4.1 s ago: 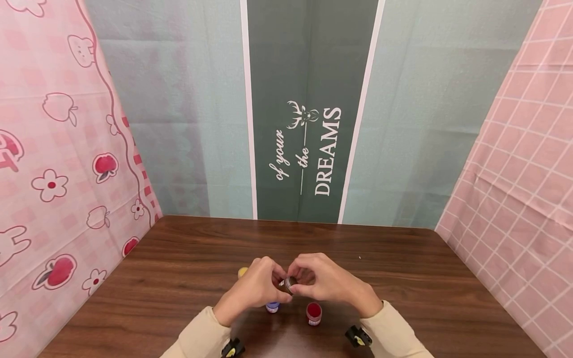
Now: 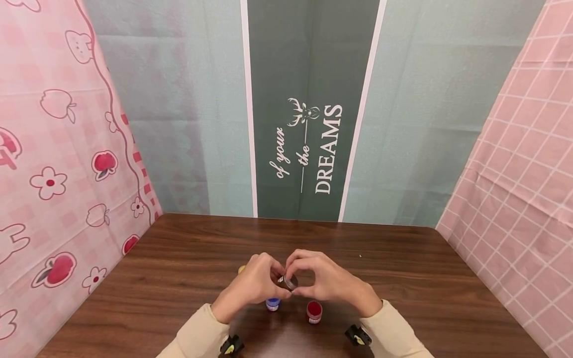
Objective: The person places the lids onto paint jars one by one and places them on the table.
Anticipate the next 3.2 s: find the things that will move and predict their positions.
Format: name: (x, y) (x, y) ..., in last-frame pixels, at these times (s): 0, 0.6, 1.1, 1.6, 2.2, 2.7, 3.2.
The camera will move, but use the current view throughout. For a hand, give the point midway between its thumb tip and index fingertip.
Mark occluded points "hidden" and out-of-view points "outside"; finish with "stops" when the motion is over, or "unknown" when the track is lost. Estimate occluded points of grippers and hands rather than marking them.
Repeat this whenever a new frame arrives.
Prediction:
right hand: (295, 292) (293, 291) (293, 290) (294, 289) (294, 293) (296, 292) (306, 272)

